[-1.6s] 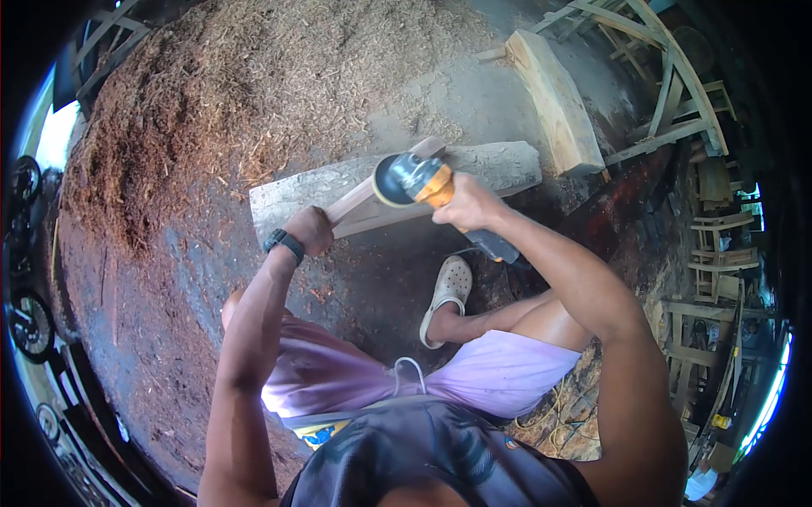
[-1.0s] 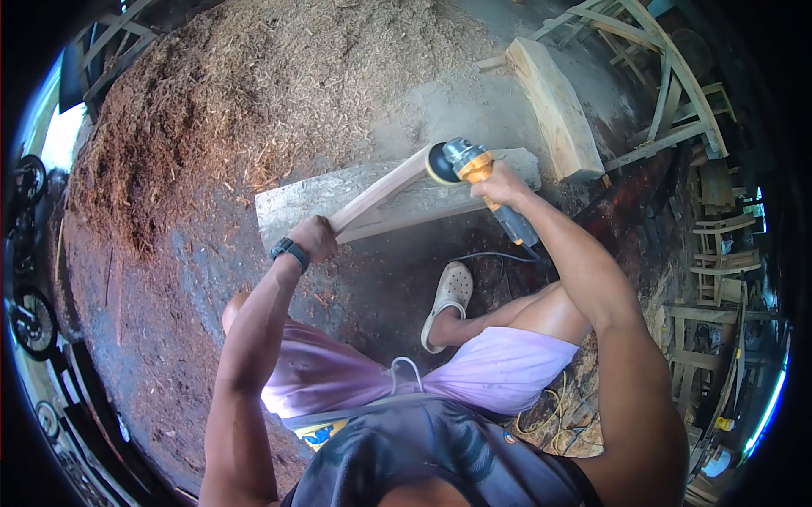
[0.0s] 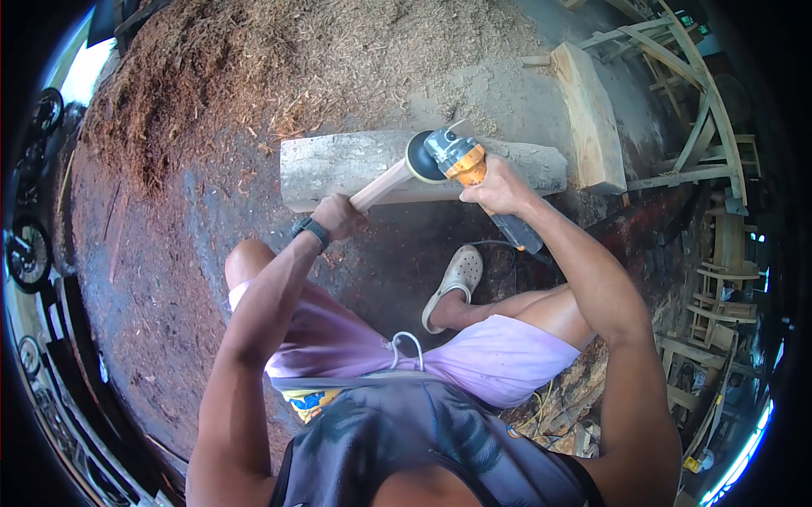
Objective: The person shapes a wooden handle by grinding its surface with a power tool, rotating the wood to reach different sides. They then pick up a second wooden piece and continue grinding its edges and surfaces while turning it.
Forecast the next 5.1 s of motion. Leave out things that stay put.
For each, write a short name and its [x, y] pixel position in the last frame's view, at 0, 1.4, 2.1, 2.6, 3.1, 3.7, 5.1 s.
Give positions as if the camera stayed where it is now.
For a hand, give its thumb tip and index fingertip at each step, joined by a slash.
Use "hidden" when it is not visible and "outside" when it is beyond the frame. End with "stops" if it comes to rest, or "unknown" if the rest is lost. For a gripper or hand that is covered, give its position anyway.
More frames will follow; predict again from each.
orange and grey angle grinder: [472, 172] [452, 176] [501, 147] [452, 174] [496, 151] [465, 169] [458, 162]
slim wooden handle piece: [391, 181] [387, 183] [404, 170] [388, 185] [401, 172] [395, 178] [392, 179]
right hand: [467, 190]/[474, 168] [450, 192]/[457, 174] [493, 160]/[500, 153] [452, 192]/[461, 173] [487, 165]/[496, 158] [465, 186]/[473, 172] [456, 181]/[465, 169]

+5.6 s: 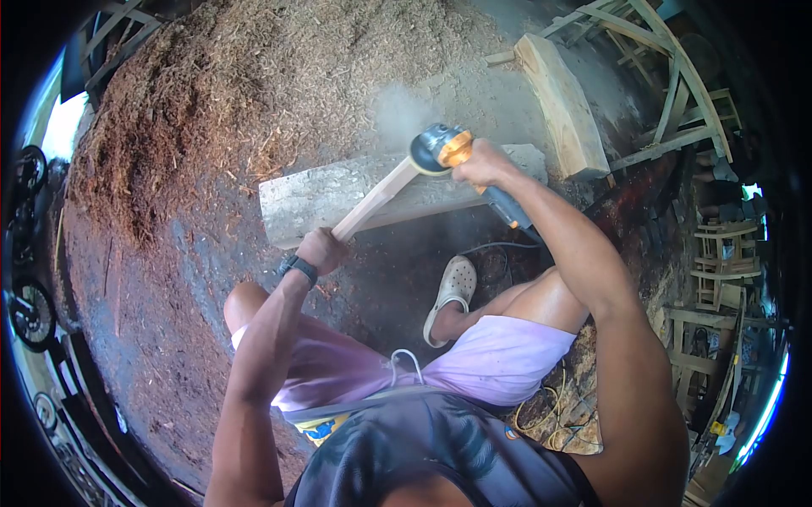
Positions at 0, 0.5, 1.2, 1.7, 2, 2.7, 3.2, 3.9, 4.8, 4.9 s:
orange and grey angle grinder: [462, 156] [421, 189] [467, 151] [427, 196] [440, 186] [455, 179] [453, 181] [434, 195] [464, 177] [441, 190]
slim wooden handle piece: [379, 195] [363, 210] [375, 193] [360, 204] [364, 195] [368, 192] [367, 194] [362, 196] [371, 190] [368, 192]
left hand: [342, 244]/[334, 240] [343, 243]/[333, 242] [346, 243]/[337, 236] [327, 231]/[324, 232] stops
right hand: [458, 175]/[467, 167] [426, 207]/[433, 193] [459, 167]/[466, 162] [428, 215]/[434, 194] [437, 204]/[443, 188] [452, 195]/[455, 183] [451, 197]/[457, 183] [431, 215]/[432, 199] [462, 193]/[466, 181] [441, 212]/[443, 193]

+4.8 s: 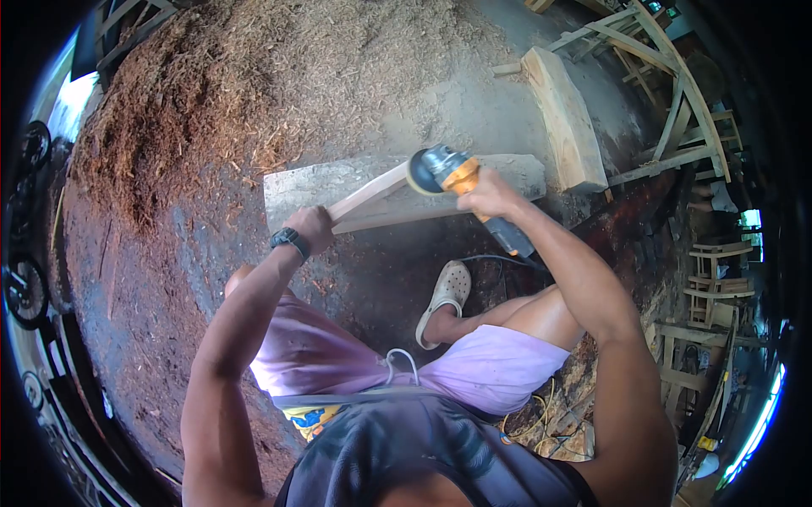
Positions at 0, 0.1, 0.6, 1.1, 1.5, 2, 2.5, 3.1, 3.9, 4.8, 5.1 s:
orange and grey angle grinder: [466, 181] [443, 192] [479, 178] [429, 203] [475, 180] [430, 202] [484, 178] [438, 200] [491, 177] [441, 194] [479, 161]
slim wooden handle piece: [374, 189] [370, 191] [378, 188] [362, 197] [379, 186] [361, 196] [378, 187] [366, 192] [377, 194] [367, 207] [379, 196]
left hand: [326, 224]/[325, 222] [324, 223]/[324, 221] [327, 224]/[325, 221] [326, 221]/[324, 220] [325, 219]/[324, 219] [324, 221]/[323, 220] [326, 223]/[325, 222] [326, 221]/[325, 221] [353, 237]/[348, 237] [339, 251]/[333, 242] [340, 251]/[333, 242]
right hand: [463, 197]/[467, 186] [442, 213]/[444, 196] [475, 193]/[479, 182] [430, 218]/[433, 196] [471, 196]/[475, 185] [430, 220]/[434, 202] [476, 193]/[480, 181] [436, 217]/[440, 200] [482, 192]/[485, 182] [440, 211]/[443, 194] [471, 176]/[479, 169]

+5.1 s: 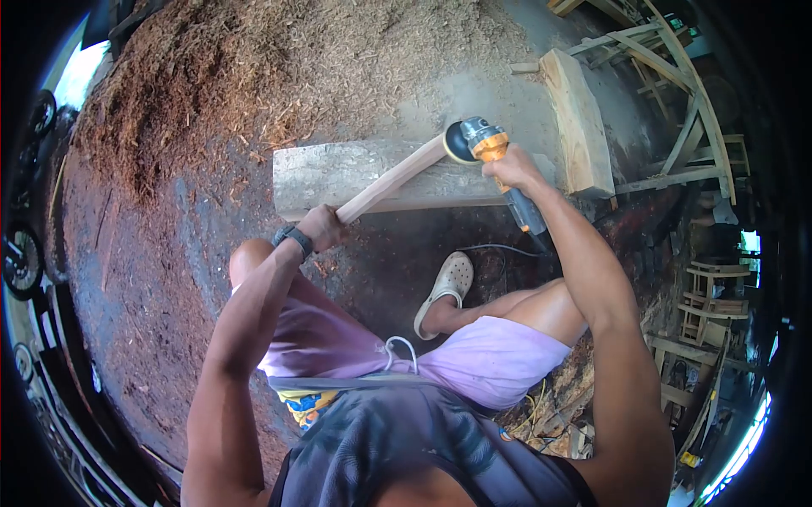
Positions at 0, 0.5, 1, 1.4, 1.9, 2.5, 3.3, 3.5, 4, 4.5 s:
orange and grey angle grinder: [495, 155] [547, 160] [568, 199] [578, 214] [530, 191] [486, 182] [444, 205] [444, 204] [472, 184] [448, 202]
slim wooden handle piece: [391, 180] [374, 183] [381, 181] [387, 169] [382, 176] [388, 183] [376, 192] [378, 191] [385, 184] [379, 188]
left hand: [346, 233]/[340, 223] [369, 211]/[380, 223] [387, 211]/[392, 216] [379, 162]/[385, 120] [350, 204]/[331, 184] [357, 233]/[341, 216] [342, 220]/[334, 215] stops
right hand: [486, 168]/[494, 162] [531, 142]/[532, 146] [562, 190]/[553, 185] [581, 202]/[567, 195] [520, 189]/[516, 187] [469, 186]/[473, 184] [430, 218]/[435, 213] [430, 219]/[436, 210] [458, 196]/[465, 189] [436, 218]/[441, 207]

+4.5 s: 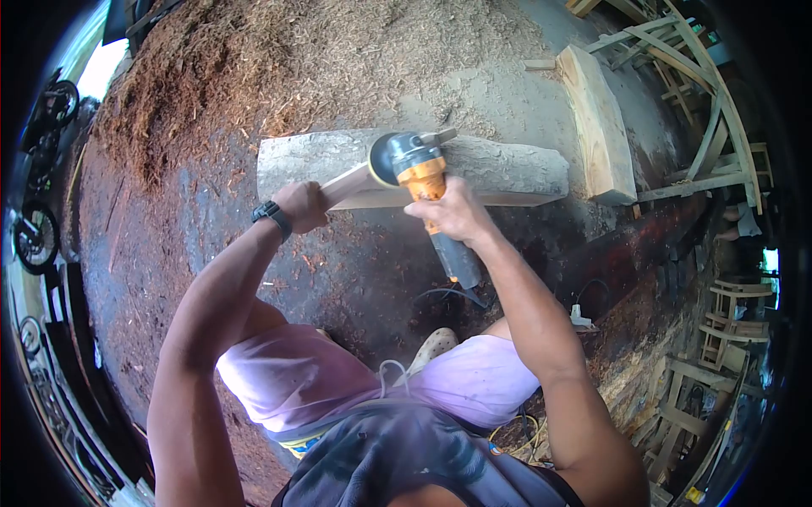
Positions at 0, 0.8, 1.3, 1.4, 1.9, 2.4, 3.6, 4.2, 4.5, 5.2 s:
orange and grey angle grinder: [428, 189] [465, 169] [440, 185] [456, 174] [421, 192] [471, 171] [424, 191] [474, 166] [420, 194] [434, 187]
right hand: [411, 206]/[421, 196] [446, 183]/[453, 180] [425, 201]/[434, 194] [439, 190]/[448, 184] [408, 211]/[418, 199] [454, 185]/[463, 182] [412, 206]/[424, 197] [456, 178]/[462, 176] [409, 211]/[418, 202] [419, 204]/[429, 194]

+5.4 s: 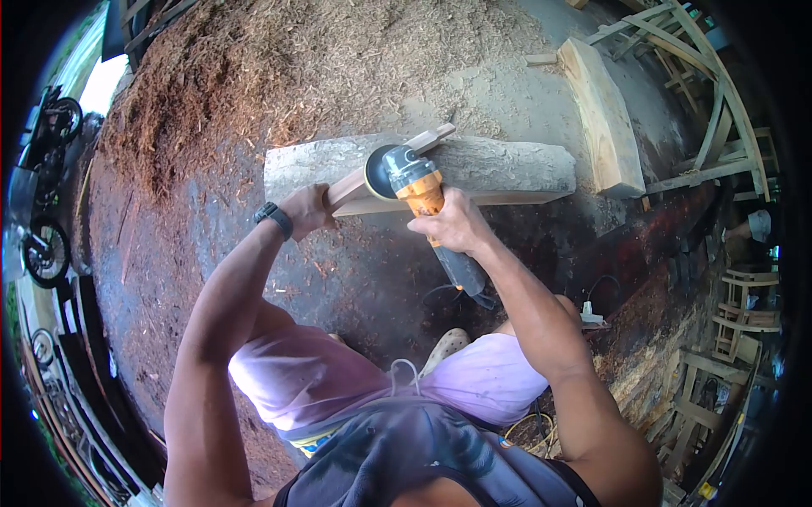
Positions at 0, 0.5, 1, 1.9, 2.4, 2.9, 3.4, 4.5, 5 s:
orange and grey angle grinder: [426, 203] [470, 170] [426, 194] [426, 191] [464, 172] [460, 176] [424, 196] [428, 203] [456, 178]
slim wooden handle piece: [359, 180] [369, 172] [360, 177] [359, 175] [371, 170] [372, 168] [355, 181] [359, 186] [367, 181]
right hand: [415, 218]/[426, 211] [457, 182]/[463, 177] [418, 210]/[426, 198] [416, 210]/[424, 197] [450, 188]/[454, 180] [448, 192]/[454, 186] [417, 217]/[425, 204] [419, 222]/[425, 208] [445, 193]/[455, 181]

